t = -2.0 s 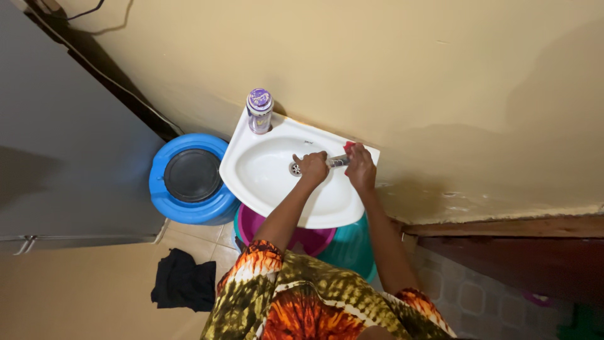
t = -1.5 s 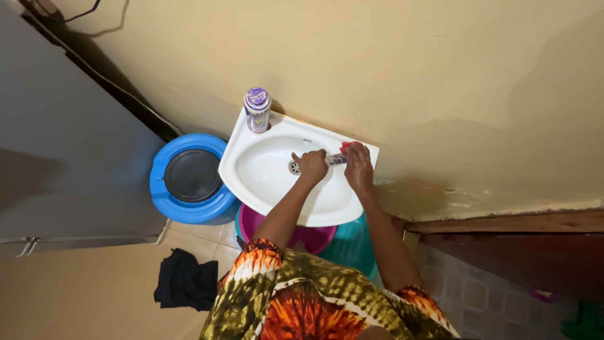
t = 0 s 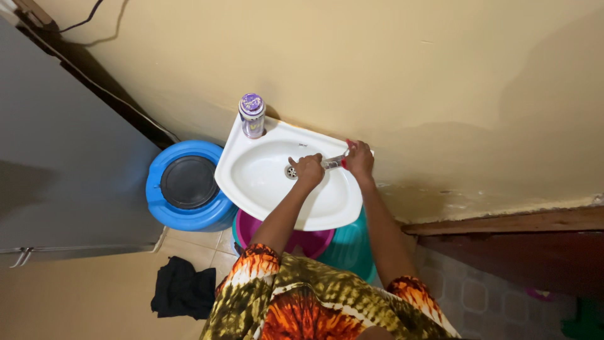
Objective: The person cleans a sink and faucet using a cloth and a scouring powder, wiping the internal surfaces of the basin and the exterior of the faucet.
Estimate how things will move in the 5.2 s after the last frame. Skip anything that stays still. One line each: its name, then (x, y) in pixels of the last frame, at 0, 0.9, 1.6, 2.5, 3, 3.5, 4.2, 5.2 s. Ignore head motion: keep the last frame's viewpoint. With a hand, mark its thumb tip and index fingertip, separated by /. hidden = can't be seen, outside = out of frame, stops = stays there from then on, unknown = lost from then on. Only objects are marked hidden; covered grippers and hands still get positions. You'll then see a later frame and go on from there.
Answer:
red scouring cloth: (345, 159) (342, 145) (329, 161) (323, 165) (316, 159) (317, 164) (329, 177) (329, 178)
left hand: (318, 168)/(319, 163) (322, 168)/(319, 163) (317, 173)/(317, 166) (307, 179)/(304, 169) (305, 177)/(310, 165) (300, 172)/(305, 170) (313, 165)/(316, 164) (316, 173)/(318, 168)
right hand: (352, 146)/(353, 142) (344, 151)/(343, 146) (329, 160)/(327, 156) (329, 169)/(324, 161) (319, 168)/(319, 158) (319, 168)/(321, 160) (338, 165)/(333, 160) (337, 171)/(330, 167)

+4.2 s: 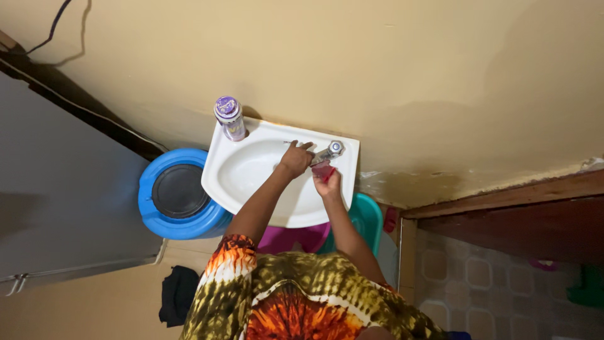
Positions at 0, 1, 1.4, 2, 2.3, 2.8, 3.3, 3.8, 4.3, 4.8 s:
red scouring cloth: (323, 172) (323, 174) (319, 173) (322, 180) (318, 189) (310, 187) (309, 186) (311, 187) (314, 184) (316, 187)
left hand: (305, 162)/(309, 160) (309, 169)/(311, 164) (308, 172)/(310, 169) (299, 173)/(306, 165) (310, 189)/(306, 182) (301, 182)/(301, 182) (299, 186)/(291, 180) (298, 183)/(296, 183) (299, 182)/(300, 183) (303, 181)/(303, 180)
right hand: (331, 159)/(325, 155) (330, 165)/(322, 162) (317, 170)/(317, 157) (328, 186)/(325, 168) (327, 197)/(322, 181) (320, 186)/(320, 182) (320, 184)/(318, 179) (319, 184)/(317, 179) (334, 178)/(330, 175) (334, 175)/(328, 173)

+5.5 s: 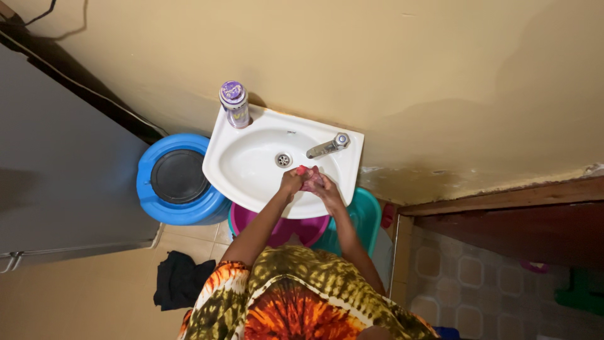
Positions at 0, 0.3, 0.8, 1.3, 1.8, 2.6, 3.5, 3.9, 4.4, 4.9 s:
red scouring cloth: (311, 178) (320, 177) (323, 166) (322, 155) (327, 163) (328, 158) (327, 163) stops
left hand: (311, 172)/(312, 172) (317, 169)/(310, 163) (313, 168)/(318, 154) (318, 165)/(319, 152) stops
right hand: (311, 182)/(312, 172) (320, 178)/(320, 170) (325, 157)/(323, 149) (329, 149)/(319, 142) (334, 153)/(332, 148) (334, 149)/(326, 141) (334, 154)/(329, 147) stops

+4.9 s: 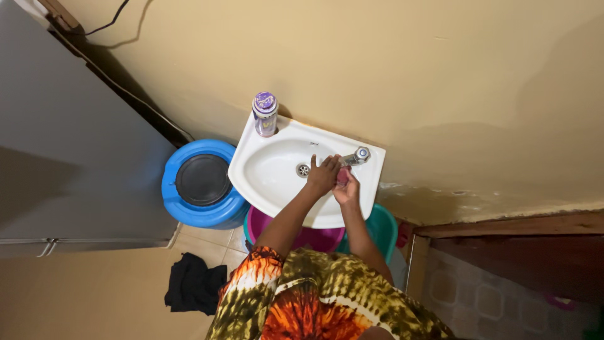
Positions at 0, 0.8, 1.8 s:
right hand: (348, 165)/(344, 160) (352, 166)/(348, 163) (359, 161)/(359, 159)

